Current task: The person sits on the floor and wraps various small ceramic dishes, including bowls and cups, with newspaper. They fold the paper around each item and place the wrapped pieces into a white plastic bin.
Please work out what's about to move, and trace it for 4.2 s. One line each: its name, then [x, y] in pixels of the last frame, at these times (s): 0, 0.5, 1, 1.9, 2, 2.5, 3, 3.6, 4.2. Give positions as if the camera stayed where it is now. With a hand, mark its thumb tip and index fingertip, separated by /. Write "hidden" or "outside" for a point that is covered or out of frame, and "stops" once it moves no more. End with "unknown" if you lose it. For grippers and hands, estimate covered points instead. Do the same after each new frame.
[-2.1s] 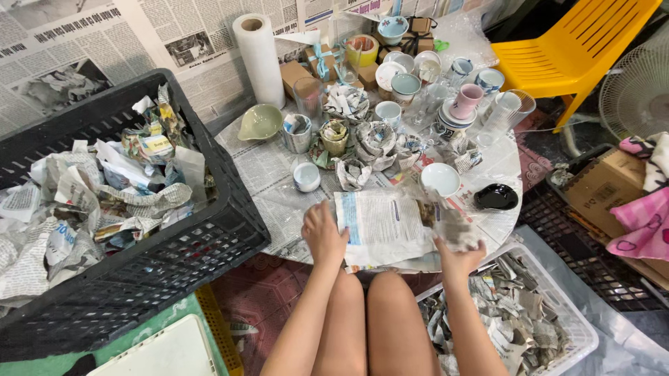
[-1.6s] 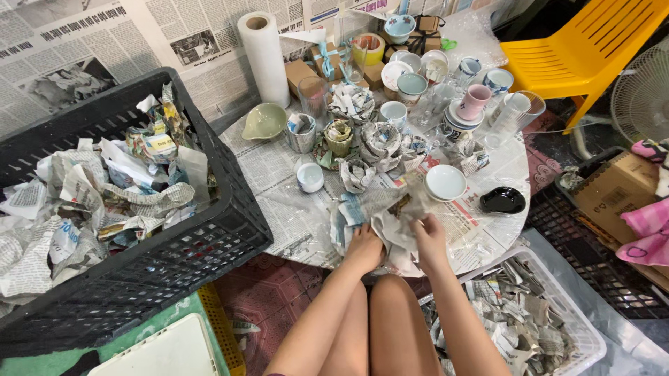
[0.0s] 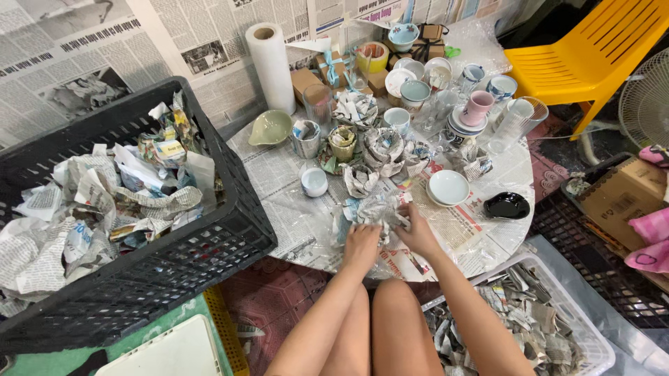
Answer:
newspaper sheet with blue stripe: [374, 216] [379, 221] [377, 220] [368, 225] [370, 223] [372, 221] [380, 210] [390, 223] [389, 217]
left hand: [381, 247]/[379, 230] [380, 235]/[379, 209] [369, 226]/[363, 211] [351, 231]/[347, 234] [357, 227]/[357, 232] [354, 228]/[347, 215] [385, 230]/[382, 207] [384, 228]/[386, 214] [387, 229]/[389, 211]
right hand: [392, 226]/[400, 206] [393, 230]/[393, 220] [382, 237]/[387, 222] [387, 238]/[378, 229] [386, 241]/[378, 230] [378, 238]/[382, 234] [382, 236]/[384, 220] [399, 242]/[406, 224] [396, 237]/[398, 231]

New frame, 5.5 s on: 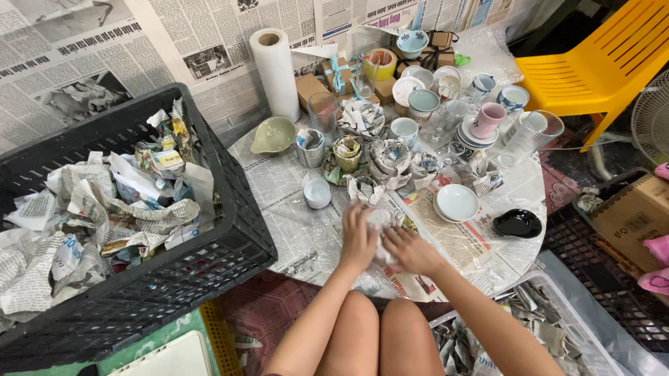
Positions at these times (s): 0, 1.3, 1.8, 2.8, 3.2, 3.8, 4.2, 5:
newspaper sheet with blue stripe: [380, 230] [339, 261] [360, 243] [283, 189] stops
small blue and white teacup: [317, 192] [317, 192] [317, 191] [296, 223] [295, 222] [294, 221] [294, 221] [361, 222]
left hand: [374, 224]/[370, 209] [323, 226]/[323, 228] [335, 201]/[299, 177] [310, 228]/[281, 208] [312, 224]/[279, 206] [309, 224]/[278, 206] [310, 224]/[279, 207] [372, 234]/[356, 201]
right hand: [386, 265]/[385, 234] [349, 250]/[348, 235] [377, 228]/[377, 229] [290, 176]/[305, 168] [303, 168]/[312, 170] [307, 172]/[308, 178] [303, 180]/[296, 169] [368, 221]/[370, 205]

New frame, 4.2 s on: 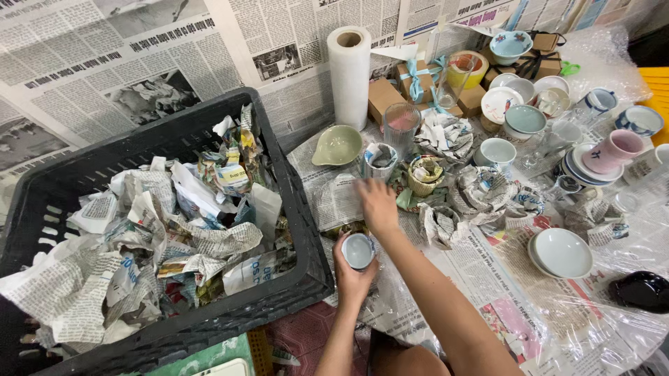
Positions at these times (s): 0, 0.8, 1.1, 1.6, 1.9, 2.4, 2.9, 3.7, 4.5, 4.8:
small blue and white teacup: [358, 251] [441, 268] [490, 278] [498, 281] stops
newspaper sheet with green photo: hidden hidden hidden hidden hidden hidden outside outside [478, 350] [474, 343]
left hand: [377, 259]/[345, 234] [459, 289]/[442, 246] [487, 301]/[494, 259] [515, 309]/[499, 259] outside/[611, 357] outside outside [513, 375]/[510, 361] [453, 332]/[456, 320] [413, 299]/[415, 290]
right hand: [369, 202]/[363, 189] [453, 271]/[455, 249] [502, 290]/[506, 273] outside outside outside/[618, 370] outside outside [492, 366]/outside [566, 364]/[535, 358]

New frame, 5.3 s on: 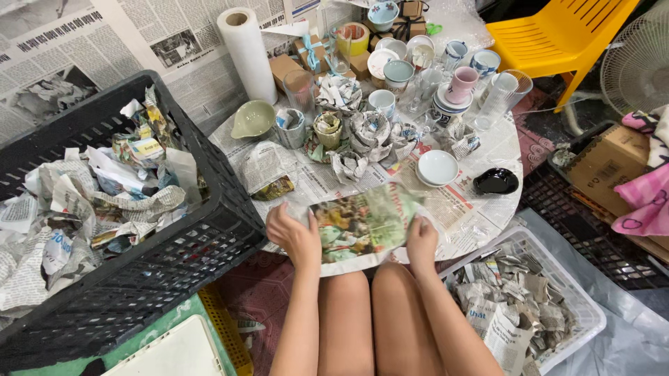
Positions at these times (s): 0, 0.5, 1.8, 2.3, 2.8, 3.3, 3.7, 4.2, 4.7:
small blue and white teacup: [392, 192] [392, 192] [455, 204] [462, 190] stops
newspaper sheet with green photo: [362, 225] [329, 230] [385, 220] [383, 220] [383, 220] [383, 220] [379, 220] [385, 217] [403, 213]
small pale blue saucer: [438, 166] [438, 166] [438, 166] [438, 166] [437, 162] [408, 205] [399, 216] [385, 222] [393, 222]
left hand: [310, 213]/[285, 207] [365, 223]/[343, 200] [422, 245]/[414, 209] [425, 246]/[413, 205] [423, 246]/[401, 203] [417, 239]/[393, 198] [367, 217]/[340, 197] [345, 212]/[336, 209] [386, 218]/[383, 216]
right hand: [416, 217]/[410, 221] [391, 211]/[389, 207] [449, 219]/[461, 214] [448, 196]/[464, 183] [440, 181]/[440, 180] [416, 228]/[416, 220] [413, 239]/[409, 231] [402, 242]/[396, 234] [429, 234]/[441, 228]

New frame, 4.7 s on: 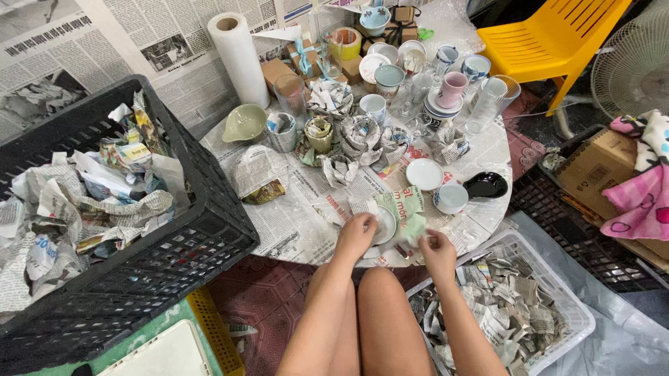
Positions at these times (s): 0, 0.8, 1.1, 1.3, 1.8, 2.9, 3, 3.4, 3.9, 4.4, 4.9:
newspaper sheet with green photo: [393, 215] [375, 218] [374, 220] [374, 219] [369, 217] [367, 217] [364, 226] [367, 226] [364, 218] [363, 220] [365, 215]
left hand: [375, 221]/[373, 218] [369, 233]/[374, 225] [361, 218]/[345, 199] [371, 217]/[353, 201] [368, 212]/[362, 199] [351, 225]/[339, 200] [353, 229]/[339, 198] [349, 217]/[348, 208] [349, 210]/[336, 203] [354, 259]/[365, 231] [365, 235]/[366, 228]
right hand: [419, 237]/[431, 230] [396, 257]/[378, 237] [389, 252]/[381, 244] [389, 254]/[382, 247] [388, 252]/[382, 250] [392, 238]/[387, 220] [400, 230]/[397, 220] [402, 231]/[399, 224] [396, 250]/[382, 231] [387, 244]/[381, 237] [387, 251]/[380, 240]

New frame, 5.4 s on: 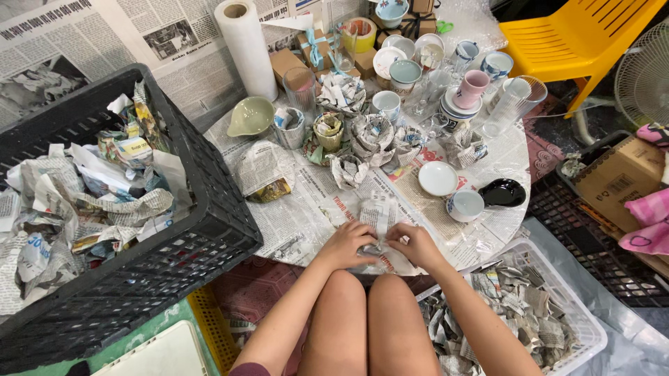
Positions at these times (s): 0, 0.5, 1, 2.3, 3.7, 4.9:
newspaper sheet with green photo: [377, 221] [379, 222] [382, 222] [376, 238] [387, 303] [382, 310]
left hand: [375, 261]/[373, 246] [376, 252]/[372, 246] [375, 243]/[371, 227] [371, 224]/[376, 225] [362, 264]/[355, 241] [370, 265]/[374, 255]
right hand: [389, 245]/[388, 236] [392, 257]/[388, 245] [383, 262]/[381, 245] [400, 285]/[388, 269] [420, 368]/[406, 347] [409, 366]/[400, 351]

